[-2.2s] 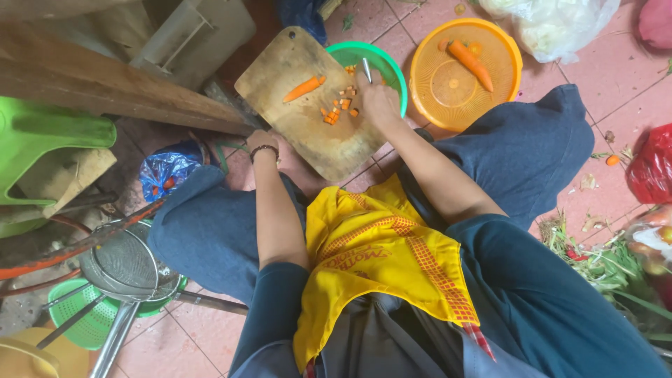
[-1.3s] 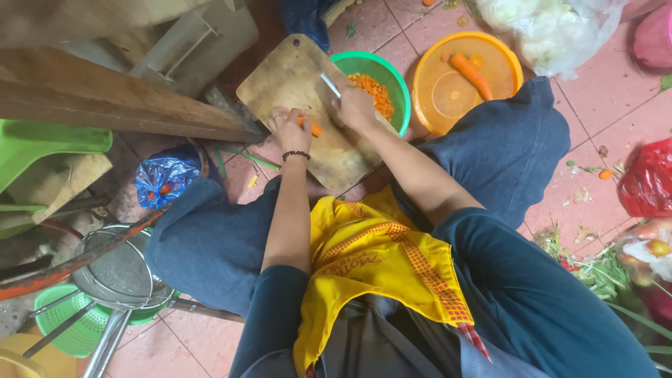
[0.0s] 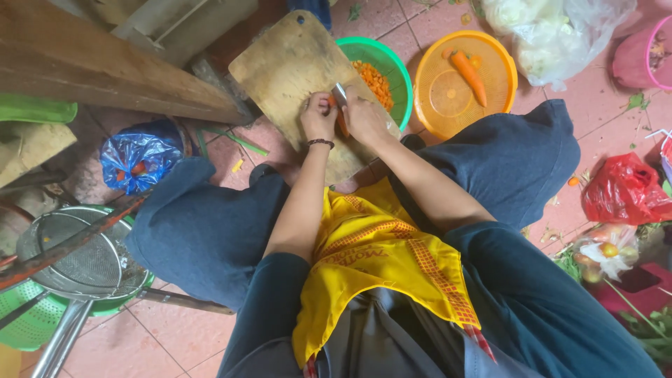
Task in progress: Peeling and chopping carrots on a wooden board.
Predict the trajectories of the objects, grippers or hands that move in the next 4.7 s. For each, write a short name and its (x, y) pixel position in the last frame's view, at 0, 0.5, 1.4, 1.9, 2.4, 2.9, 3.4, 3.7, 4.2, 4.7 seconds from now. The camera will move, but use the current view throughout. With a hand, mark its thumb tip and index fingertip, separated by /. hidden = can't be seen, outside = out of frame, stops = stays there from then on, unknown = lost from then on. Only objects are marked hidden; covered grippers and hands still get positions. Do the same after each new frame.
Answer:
metal crinkle cutter: (340, 94) (336, 89) (335, 95) (343, 89) (343, 91) (330, 98) (326, 100) (326, 99) (342, 95) (358, 89)
short peeled carrot: (337, 113) (339, 112) (336, 111) (335, 110) (330, 120) (332, 121) (346, 98) (349, 97) (334, 121) (333, 118)
left hand: (334, 106)/(328, 96) (337, 108)/(331, 97) (335, 104)/(328, 94) (336, 101)/(320, 88) (328, 106)/(316, 98) (323, 111)/(319, 103) (325, 108)/(322, 103) (325, 108)/(322, 103) (329, 112)/(322, 102) (295, 108)/(253, 103)
right hand: (344, 107)/(350, 96) (343, 104)/(346, 91) (346, 109)/(346, 96) (342, 101)/(348, 87) (347, 106)/(350, 88) (335, 111)/(340, 97) (337, 112)/(336, 100) (337, 110)/(337, 101) (340, 106)/(349, 90) (354, 103)/(366, 89)

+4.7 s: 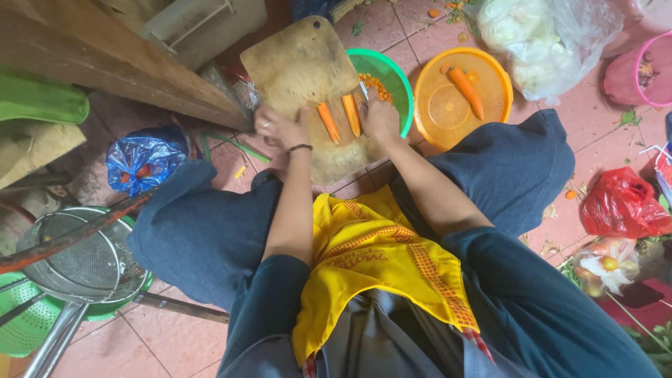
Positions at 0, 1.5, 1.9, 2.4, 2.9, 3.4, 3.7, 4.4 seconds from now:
wooden cutting board: (313, 101) (337, 100) stops
metal crinkle cutter: (363, 92) (351, 100) (360, 101) (394, 83) (376, 97) (371, 95) (362, 101) (361, 100)
short peeled carrot: (339, 120) (350, 122) (350, 123) (363, 123) (358, 117) (358, 115) (356, 118) (357, 121)
left hand: (302, 111)/(262, 104) (352, 120)/(343, 104) (350, 119)/(342, 105) (358, 126)/(369, 118) (352, 132)/(346, 110) (353, 130)/(350, 106) (349, 131)/(351, 108) (353, 131)/(358, 108)
right hand: (359, 105)/(370, 92) (357, 112)/(361, 103) (359, 113)/(367, 100) (392, 97)/(402, 82) (378, 110)/(385, 100) (374, 107)/(378, 97) (371, 111)/(373, 101) (366, 110)/(372, 101)

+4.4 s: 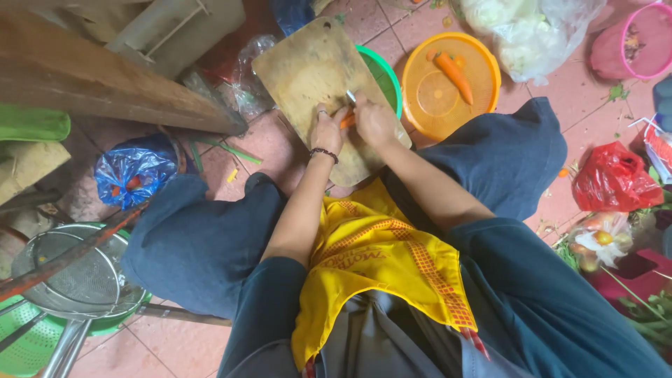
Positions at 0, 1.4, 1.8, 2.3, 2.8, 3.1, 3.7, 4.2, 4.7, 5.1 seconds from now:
metal crinkle cutter: (351, 98) (340, 99) (345, 97) (344, 97) (334, 92) (331, 87) (325, 95) (322, 100) (327, 99) (327, 97)
short peeled carrot: (348, 120) (342, 120) (340, 123) (339, 119) (337, 112) (336, 115) (333, 117) (330, 118) (327, 120) (324, 121)
left hand: (344, 130)/(348, 106) (337, 127)/(339, 105) (340, 131)/(338, 111) (340, 127)/(338, 109) (335, 125)/(335, 106) (339, 122)/(334, 109) (334, 120)/(330, 107) (328, 120)/(326, 109) (334, 117)/(330, 112) (333, 122)/(326, 115)
right hand: (356, 107)/(363, 98) (346, 108)/(350, 96) (348, 110)/(354, 94) (348, 104)/(353, 87) (344, 105)/(348, 99) (341, 103)/(346, 90) (337, 106)/(340, 93) (335, 105)/(337, 95) stops

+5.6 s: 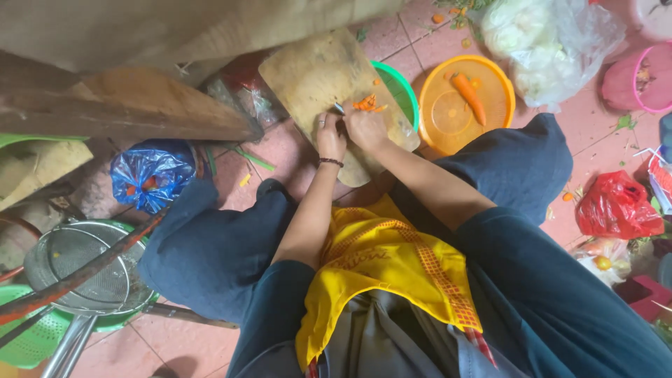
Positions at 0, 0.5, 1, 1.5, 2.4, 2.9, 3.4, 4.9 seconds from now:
wooden cutting board: (337, 103) (333, 101) (316, 96) (326, 106) (322, 118) (310, 121) (312, 122) (305, 114)
metal crinkle cutter: (339, 109) (358, 131) (413, 111) (491, 116) (503, 118) (490, 137) stops
left hand: (339, 128)/(340, 118) (315, 122)/(300, 115) (294, 115)/(275, 108) (286, 128)/(280, 117) (279, 129)/(269, 114) (268, 131)/(259, 116) (269, 130)/(261, 116) (262, 124)/(252, 109)
right hand: (347, 117)/(351, 110) (346, 122)/(351, 106) (381, 102)/(391, 91) (468, 111)/(470, 112) (462, 119)/(463, 114) (453, 126)/(455, 133) (441, 118)/(445, 109) (431, 115)/(434, 110)

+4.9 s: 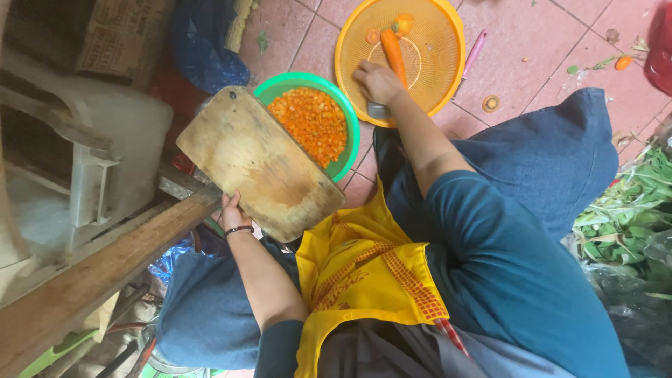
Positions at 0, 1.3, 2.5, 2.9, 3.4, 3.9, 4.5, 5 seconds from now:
wooden cutting board: (259, 163) (263, 160) (263, 161) (263, 161) (265, 155) (285, 139) (285, 147) (289, 139)
metal crinkle cutter: (378, 109) (378, 109) (378, 109) (378, 109) (378, 109) (382, 80) (295, 137) (423, 88)
long peeled carrot: (395, 57) (395, 57) (395, 57) (395, 57) (395, 57) (410, 51) (304, 128) (263, 169)
left hand: (238, 191)/(227, 182) (240, 188)/(229, 180) (242, 188)/(230, 181) (241, 188)/(229, 181) (243, 183)/(229, 177) (263, 174)/(247, 167) (268, 157)/(271, 139) (282, 153)/(270, 152)
right hand: (360, 85)/(359, 78) (387, 70)/(388, 62) (405, 60)/(409, 56) (379, 43)/(381, 33) (352, 32)/(352, 22) (382, 79)/(399, 54) (304, 96)/(297, 87) (419, 71)/(424, 63)

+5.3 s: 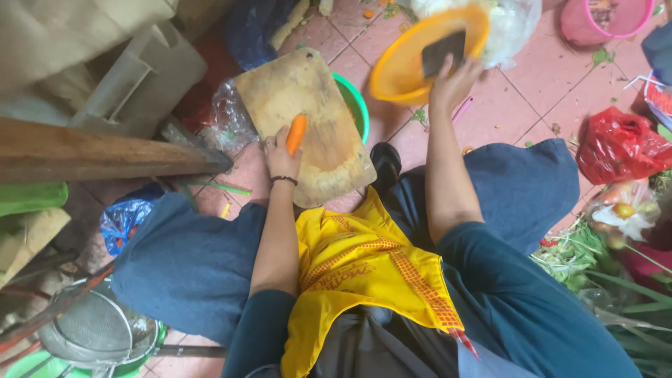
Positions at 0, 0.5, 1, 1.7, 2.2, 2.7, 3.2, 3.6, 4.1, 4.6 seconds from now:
metal crinkle cutter: (443, 54) (435, 49) (437, 77) (308, 122) (306, 125) (304, 206) (337, 99) (300, 100) (321, 71) (296, 104)
long peeled carrot: (294, 139) (287, 149) (286, 153) (283, 158) (281, 158) (226, 150) (279, 137) (288, 137) (286, 136) (282, 133)
orange plastic colander: (428, 55) (437, 53) (427, 88) (421, 91) stops
left hand: (300, 150)/(284, 126) (301, 151)/(303, 126) (306, 149)/(307, 128) (310, 150)/(312, 132) (312, 152)/(313, 134) (231, 141)/(216, 133) (287, 162)/(287, 145) (290, 160)/(294, 145) (294, 159)/(291, 142) (299, 153)/(296, 133)
right hand: (446, 59)/(467, 53) (440, 60)/(452, 56) (444, 71)/(455, 68) (321, 131)/(315, 119) (324, 134)/(316, 121) (318, 191)/(311, 185) (346, 114)/(346, 94) (322, 111)/(314, 98) (337, 86)/(337, 77) (320, 117)/(316, 103)

